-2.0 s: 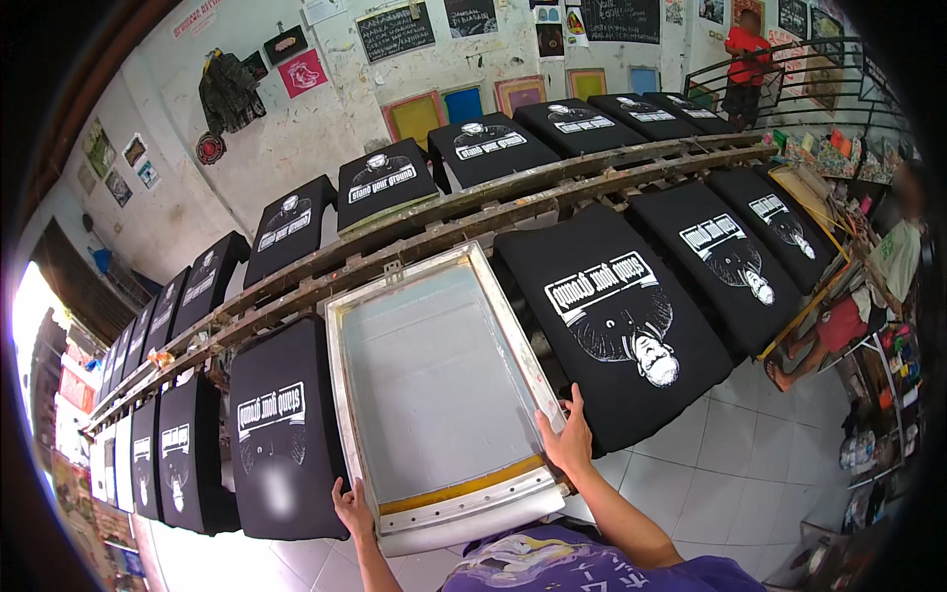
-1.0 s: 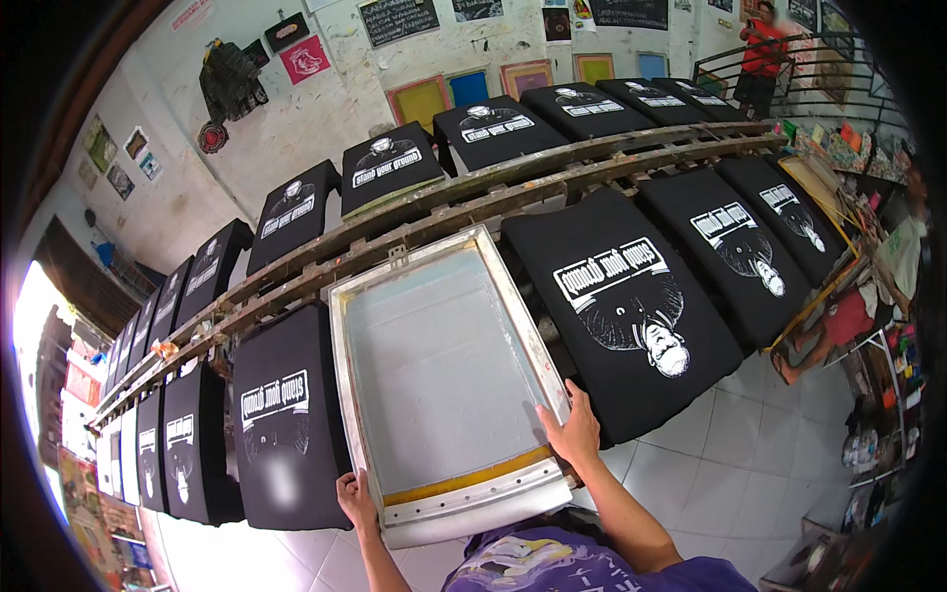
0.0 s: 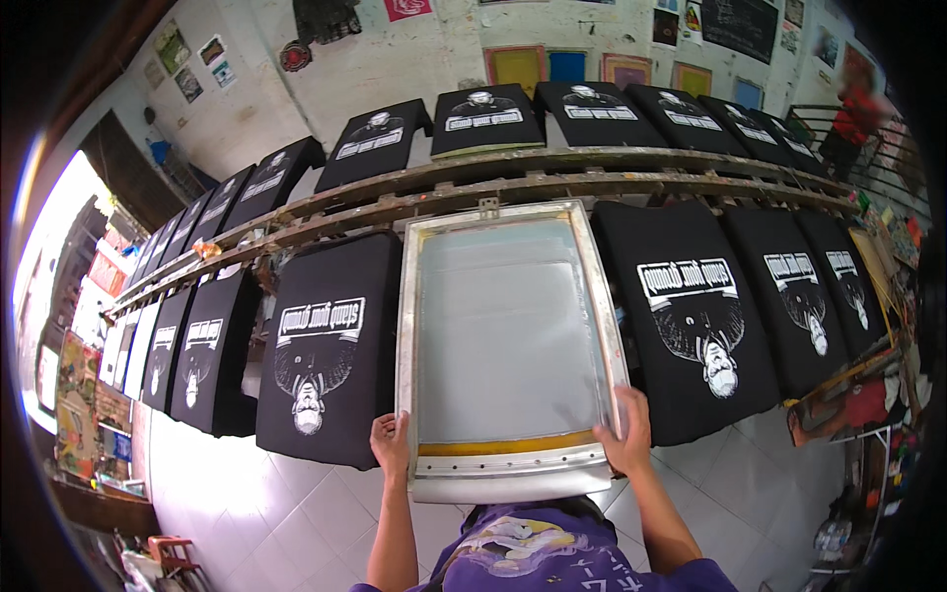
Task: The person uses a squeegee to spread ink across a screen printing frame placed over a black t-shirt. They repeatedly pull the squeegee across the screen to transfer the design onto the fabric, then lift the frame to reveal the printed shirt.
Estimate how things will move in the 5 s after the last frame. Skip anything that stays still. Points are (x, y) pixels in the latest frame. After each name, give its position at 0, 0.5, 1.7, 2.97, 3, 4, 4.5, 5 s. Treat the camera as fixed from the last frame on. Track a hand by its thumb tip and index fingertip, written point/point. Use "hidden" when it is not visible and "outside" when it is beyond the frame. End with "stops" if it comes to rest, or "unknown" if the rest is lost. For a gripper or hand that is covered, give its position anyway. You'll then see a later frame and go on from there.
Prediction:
metal squeegee with yellow blade: (511, 468) (512, 465) (518, 458) (519, 435) (520, 448) (521, 482) (518, 466) (517, 471)
left hand: (403, 412)/(396, 418) (403, 414)/(401, 416) (438, 472)/(455, 452) (437, 454)/(452, 423) (437, 473)/(455, 441) (448, 500)/(461, 476) (442, 488)/(455, 462) (452, 495)/(455, 470)
right hand: (592, 428)/(613, 395) (577, 491)/(570, 464) (595, 457)/(587, 443) (608, 425)/(594, 410) (609, 442)/(596, 428) (602, 479)/(594, 467) (600, 466)/(592, 452) (601, 471)/(592, 455)

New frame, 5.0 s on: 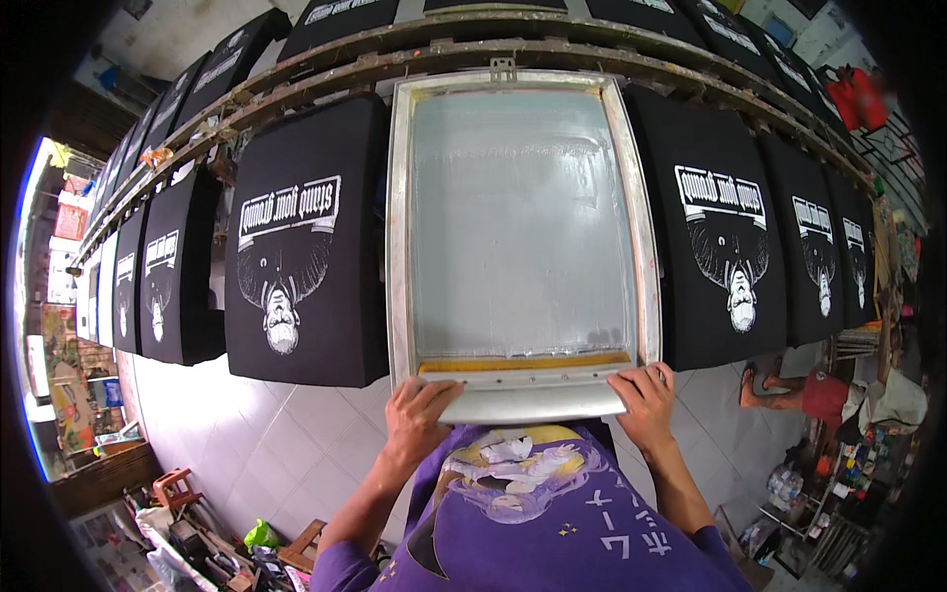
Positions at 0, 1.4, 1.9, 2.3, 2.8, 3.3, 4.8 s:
aluminum screen printing frame: (519, 231) (519, 231) (519, 231) (519, 231) (519, 231) (520, 233) (684, 269)
metal squeegee with yellow blade: (528, 391) (519, 226) (517, 123) (527, 274) (530, 387) (526, 386) (648, 433)
left hand: (455, 420)/(459, 392) (431, 246)/(453, 218) (439, 135)/(441, 118) (424, 293)/(442, 257) (445, 424)/(469, 393) (400, 378)/(382, 366) (577, 366)/(553, 341)
right hand: (618, 395)/(612, 379) (604, 233)/(597, 218) (592, 135)/(594, 120) (632, 289)/(615, 258) (615, 402)/(603, 384) (627, 379)/(661, 345) (775, 384)/(758, 380)

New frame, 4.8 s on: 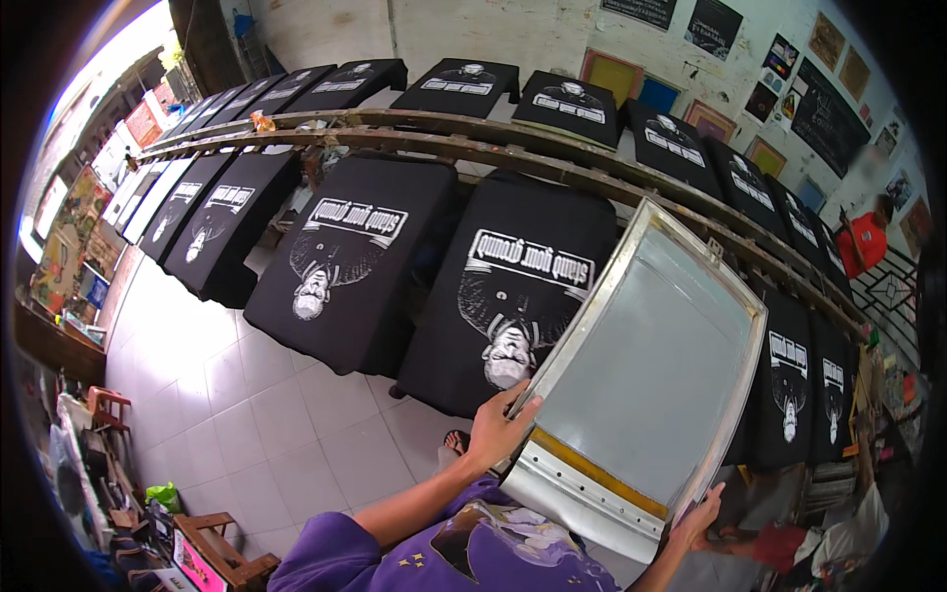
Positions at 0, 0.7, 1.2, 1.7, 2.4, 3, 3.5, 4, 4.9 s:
aluminum screen printing frame: (651, 370) (689, 399) (669, 361) (668, 355) (673, 356) (668, 352) (671, 349) (661, 352) (699, 351)
metal squeegee with yellow blade: (589, 496) (658, 516) (667, 475) (680, 462) (688, 461) (685, 456) (685, 456) (677, 451) (696, 432)
left hand: (538, 401)/(524, 385) (611, 445)/(593, 432) (599, 413)/(581, 402) (605, 404)/(588, 396) (611, 407)/(593, 398) (609, 403)/(592, 395) (601, 399)/(587, 389) (597, 392)/(581, 387) (651, 442)/(664, 419)
right hand: (725, 485)/(709, 486) (758, 488)/(742, 494) (758, 428)/(741, 441) (760, 410)/(746, 424) (757, 410)/(746, 418) (750, 409)/(741, 419) (737, 426)/(751, 409) (707, 480)/(711, 465) (730, 448)/(735, 434)

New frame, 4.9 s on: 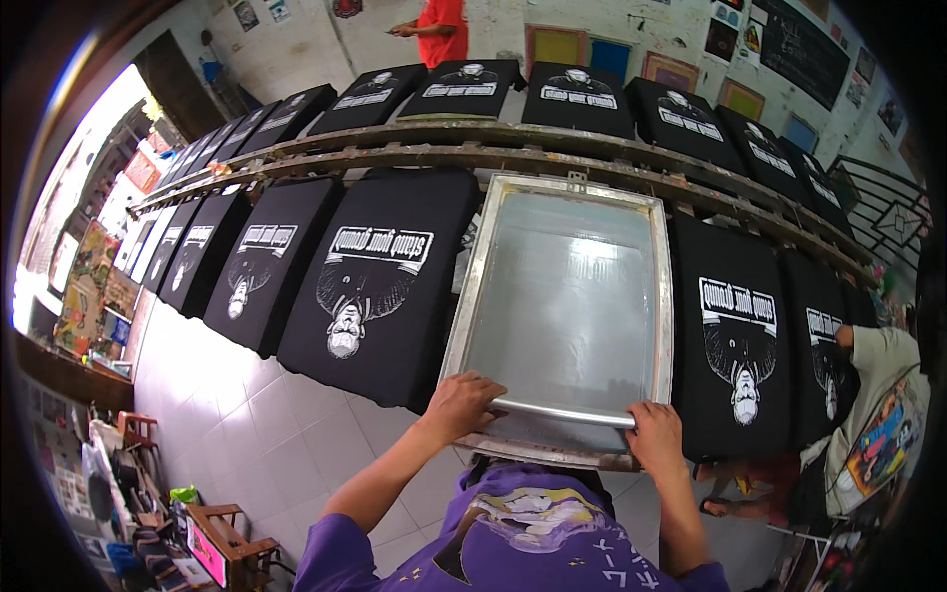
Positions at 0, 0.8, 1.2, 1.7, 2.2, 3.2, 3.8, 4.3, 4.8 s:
metal squeegee with yellow blade: (559, 410) (557, 409) (576, 244) (580, 259) (545, 451) (547, 449) (546, 449) (560, 366) (577, 254)
left hand: (489, 417)/(502, 391) (475, 403)/(500, 386) (505, 242)/(521, 227) (512, 253)/(518, 246) (469, 459)/(494, 432) (474, 453)/(496, 429) (473, 458)/(494, 430) (484, 374)/(511, 346) (509, 252)/(525, 235)
right hand: (627, 433)/(631, 414) (634, 421)/(631, 407) (634, 261)/(634, 248) (645, 275)/(646, 267) (623, 465)/(622, 451) (622, 463)/(621, 451) (618, 462)/(619, 452) (632, 379)/(630, 366) (635, 268)/(636, 257)

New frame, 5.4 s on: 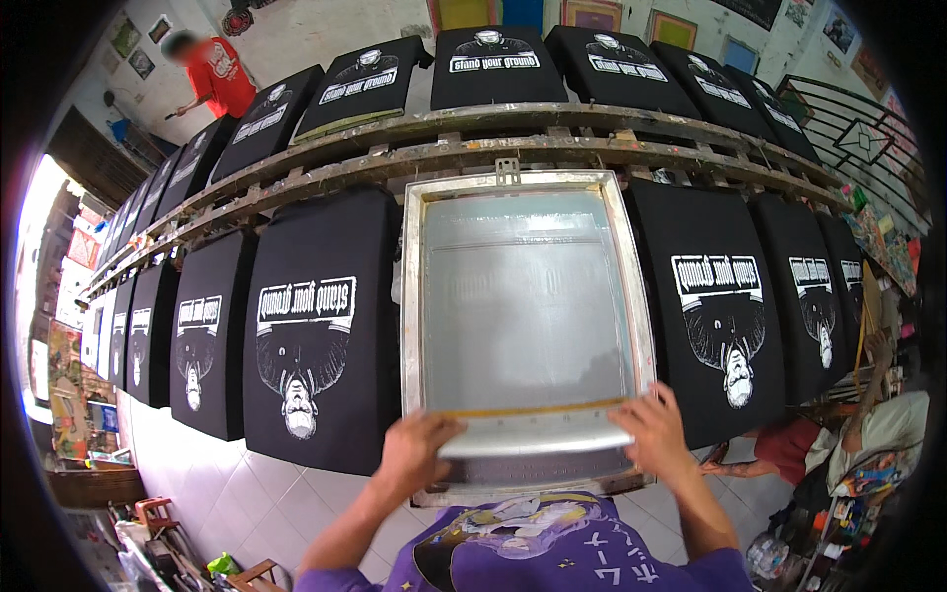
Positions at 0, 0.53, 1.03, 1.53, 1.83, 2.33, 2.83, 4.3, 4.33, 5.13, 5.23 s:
aluminum screen printing frame: (525, 326) (525, 326) (526, 327) (527, 323) (568, 325) (688, 381) (709, 370) (696, 312) (695, 313) (685, 307) (685, 306)
metal squeegee with yellow blade: (533, 431) (532, 472) (532, 468) (534, 465) (556, 481) (630, 514) (672, 508) (720, 432) (719, 431) (711, 433) (710, 432)
left hand: (441, 457)/(461, 425) (466, 515)/(480, 483) (408, 448)/(411, 454) (402, 413)/(413, 418) (442, 431)/(436, 423) (584, 452)/(560, 432) (624, 457)/(599, 446) (652, 409)/(636, 406) (653, 409)/(637, 405) (639, 400)/(622, 400) (637, 401)/(620, 401)
right hand: (628, 432)/(613, 414) (606, 497)/(600, 468) (655, 415)/(662, 404) (666, 378)/(655, 379) (698, 409)/(685, 412) (766, 492)/(749, 484) (788, 459)/(770, 464) (790, 351)/(782, 358) (789, 352)/(781, 358) (777, 361)/(777, 358) (777, 361)/(776, 357)

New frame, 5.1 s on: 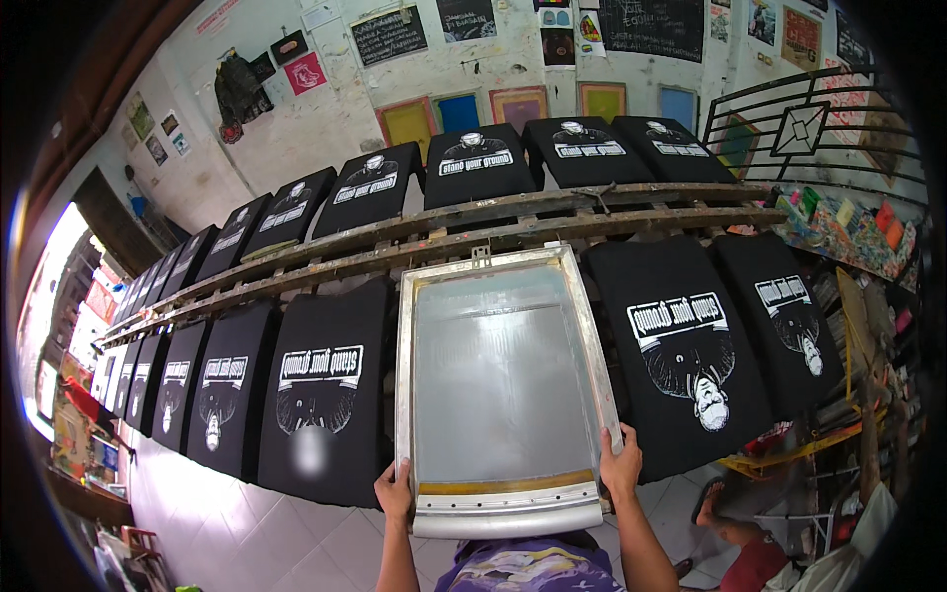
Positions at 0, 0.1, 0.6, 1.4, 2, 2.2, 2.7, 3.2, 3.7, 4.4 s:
right hand: (605, 430)/(621, 426) (604, 430)/(619, 425) (600, 430)/(616, 425) (608, 426)/(620, 423) (611, 426)/(624, 422) (616, 423)/(628, 420) (618, 424)/(630, 418) (617, 439)/(626, 424) (558, 514)/(565, 483) (564, 513)/(564, 495)

